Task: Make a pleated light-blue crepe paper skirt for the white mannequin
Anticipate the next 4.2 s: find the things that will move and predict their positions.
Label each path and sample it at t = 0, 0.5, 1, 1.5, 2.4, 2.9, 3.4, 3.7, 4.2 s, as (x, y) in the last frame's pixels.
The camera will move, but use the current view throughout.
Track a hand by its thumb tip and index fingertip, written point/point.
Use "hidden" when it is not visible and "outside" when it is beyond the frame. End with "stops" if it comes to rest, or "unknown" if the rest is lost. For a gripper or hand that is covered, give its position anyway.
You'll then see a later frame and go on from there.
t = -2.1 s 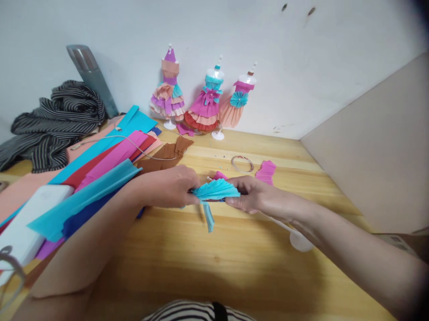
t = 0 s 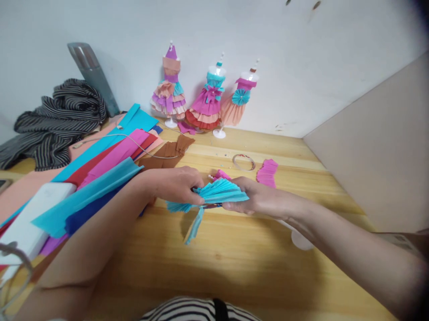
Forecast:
pleated light-blue crepe paper: (212, 193) (213, 191) (213, 192) (213, 192) (205, 173) (207, 168) (211, 172) (213, 171) (211, 165)
blue-handled thread snips: (214, 206) (216, 202) (214, 203) (209, 219) (202, 241) (291, 180) (312, 168) (212, 222) (209, 221)
small light-blue crepe paper strip: (195, 226) (198, 221) (198, 221) (195, 220) (197, 231) (255, 209) (308, 189) (336, 200) (336, 200)
left hand: (202, 201)/(191, 200) (203, 199)/(191, 197) (202, 200)/(190, 197) (204, 202)/(191, 200) (207, 183)/(193, 187) (212, 180)/(194, 183) (216, 185)/(201, 190) (218, 183)/(203, 189) (223, 175)/(206, 181)
right hand: (218, 208)/(220, 210) (222, 204)/(218, 206) (219, 206)/(226, 207) (216, 207)/(230, 204) (211, 244)/(193, 225) (275, 184)/(278, 185) (293, 175)/(285, 170) (218, 230)/(205, 217) (224, 175)/(225, 172)

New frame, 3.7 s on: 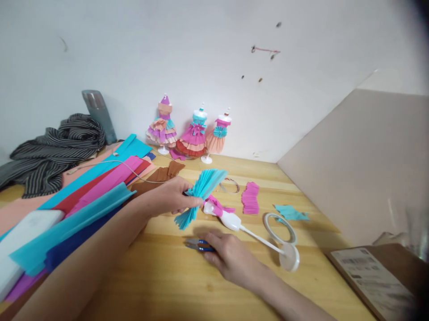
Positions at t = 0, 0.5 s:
right hand: (208, 254)/(196, 241) (209, 197)/(211, 194)

